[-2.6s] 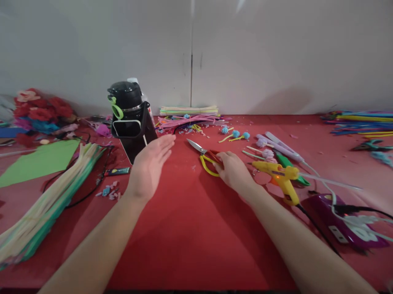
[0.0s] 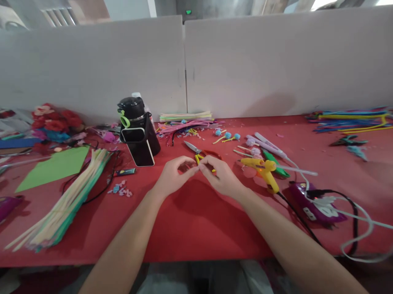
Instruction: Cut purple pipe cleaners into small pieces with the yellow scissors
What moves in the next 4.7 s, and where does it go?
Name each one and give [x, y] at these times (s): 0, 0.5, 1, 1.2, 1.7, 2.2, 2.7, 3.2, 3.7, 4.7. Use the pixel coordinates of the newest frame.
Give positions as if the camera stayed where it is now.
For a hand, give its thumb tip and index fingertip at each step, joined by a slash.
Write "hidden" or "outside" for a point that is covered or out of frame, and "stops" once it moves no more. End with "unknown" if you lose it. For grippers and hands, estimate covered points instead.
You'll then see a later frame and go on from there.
bundle of pastel pipe cleaners: [186, 117] [186, 117] [186, 117] [186, 117] [186, 117] [186, 117] [186, 117] [186, 117] [186, 117] [187, 95]
left hand: [199, 167]/[197, 165] [197, 165]/[195, 165] [199, 167]/[198, 169] [198, 167]/[198, 169] [195, 167]/[196, 169] [194, 168]/[196, 170] [191, 170]/[193, 174] [191, 171]/[194, 173] [190, 173]/[195, 173] [191, 165]/[193, 162]
right hand: [201, 166]/[200, 171] [205, 163]/[206, 169] [204, 163]/[209, 173] [204, 168]/[203, 172] [204, 166]/[206, 172] [200, 167]/[198, 171] [193, 166]/[201, 175] [193, 166]/[201, 176] [193, 144]/[192, 145] [195, 99]/[195, 101]

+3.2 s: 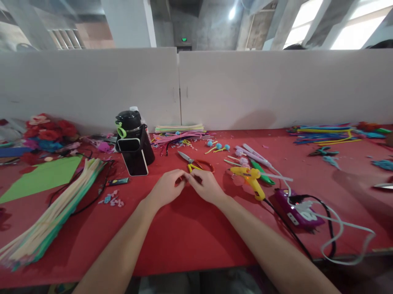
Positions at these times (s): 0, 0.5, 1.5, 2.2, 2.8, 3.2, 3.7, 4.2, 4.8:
bundle of pastel pipe cleaners: [180, 129] [180, 129] [180, 110] [184, 160] [180, 162] [175, 165] [177, 163] [183, 154] [184, 156]
left hand: [183, 180]/[187, 182] [182, 181]/[187, 181] [183, 174]/[186, 171] [188, 163]/[184, 159] [179, 161]/[178, 155] [173, 162]/[174, 157] [176, 160]/[176, 156] [191, 156]/[182, 148] [188, 163]/[185, 156]
right hand: [186, 175]/[193, 184] [186, 154]/[185, 155] [188, 113]/[188, 115] [194, 162]/[195, 165] [190, 165]/[189, 164] [186, 172]/[182, 168] [190, 169]/[184, 163] [184, 178]/[188, 170] [192, 169]/[194, 173]

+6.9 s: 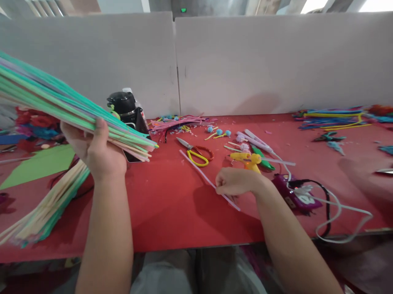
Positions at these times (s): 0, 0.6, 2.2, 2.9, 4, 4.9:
bundle of pastel pipe cleaners: [77, 113] [151, 127] hidden [160, 137] [164, 136] [186, 148]
light purple pipe cleaner: [209, 180] [189, 171] stops
light purple pipe cleaner: hidden hidden [183, 174] [193, 196] stops
left hand: [106, 116]/[91, 115] [161, 132]/[156, 131] unknown
right hand: [223, 193]/[231, 199] [195, 162]/[193, 163] [195, 192]/[202, 197] [195, 178]/[194, 177] [187, 168]/[186, 176] [202, 148]/[205, 161]

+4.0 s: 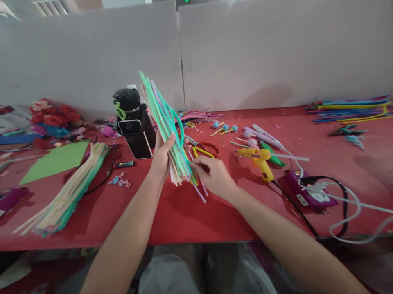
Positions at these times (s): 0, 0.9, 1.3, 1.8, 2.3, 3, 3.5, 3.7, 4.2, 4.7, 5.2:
bundle of pastel pipe cleaners: [168, 132] [191, 144] [199, 153] [187, 140] [167, 127] [157, 121] [84, 122] [82, 124] [107, 110] [162, 130] [170, 124]
light purple pipe cleaner: hidden hidden hidden hidden hidden hidden [184, 162] [265, 92] [185, 162] [190, 176] [190, 176]
left hand: [176, 133]/[172, 130] [196, 149]/[194, 140] [205, 160]/[206, 143] [196, 147]/[192, 139] [182, 135]/[172, 126] [173, 132]/[160, 119] [114, 123]/[86, 123] [110, 128]/[72, 128] [136, 123]/[111, 114] [171, 133]/[166, 129] [184, 139]/[175, 129]
right hand: [192, 164]/[191, 172] [208, 143]/[210, 156] [209, 143]/[214, 157] [207, 145]/[215, 162] [191, 178]/[193, 177] [188, 170]/[195, 176] [247, 209]/[248, 207] [227, 168]/[232, 173] [201, 180]/[205, 184] [190, 168]/[200, 176] [188, 168]/[194, 173]

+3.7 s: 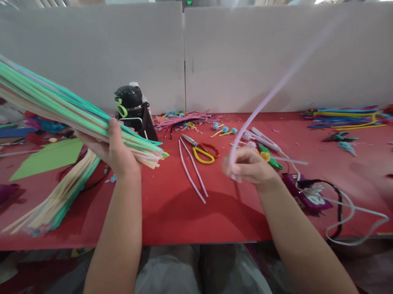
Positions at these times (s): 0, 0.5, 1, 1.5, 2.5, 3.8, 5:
bundle of pastel pipe cleaners: [83, 119] [110, 107] [165, 129] [173, 124] [155, 114] [155, 121] [158, 123]
light purple pipe cleaner: [270, 96] [185, 162] [192, 176] stops
light green pipe cleaner: hidden hidden hidden hidden [179, 159] [197, 171] [195, 165]
left hand: [112, 124]/[72, 123] [139, 121]/[114, 110] [174, 133]/[169, 128] [187, 139]/[178, 128] [177, 136]/[161, 119] [173, 135]/[161, 127] [163, 130]/[167, 128]
right hand: [229, 169]/[234, 174] [202, 181]/[206, 184] [192, 168]/[201, 176] [190, 167]/[195, 173] [191, 202]/[195, 199] [192, 182]/[204, 188] [192, 178]/[207, 182]

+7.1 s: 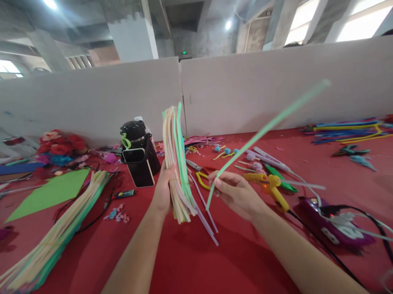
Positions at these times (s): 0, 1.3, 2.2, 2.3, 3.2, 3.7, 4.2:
bundle of pastel pipe cleaners: [176, 165] [208, 173] [209, 179] [208, 178] [213, 181] [211, 178] [214, 180]
light green pipe cleaner: [261, 132] [278, 149] [230, 166] [230, 167] [234, 184] stops
left hand: [177, 164]/[178, 162] [210, 177]/[208, 166] [213, 180]/[213, 171] [213, 180]/[214, 170] [214, 183]/[214, 165] [211, 180]/[210, 163] [214, 184]/[214, 165]
right hand: [214, 182]/[209, 180] [212, 182]/[217, 187] [214, 178]/[220, 189] [221, 171]/[224, 179] [231, 160]/[234, 180] [233, 161]/[233, 179] [233, 162]/[238, 182]

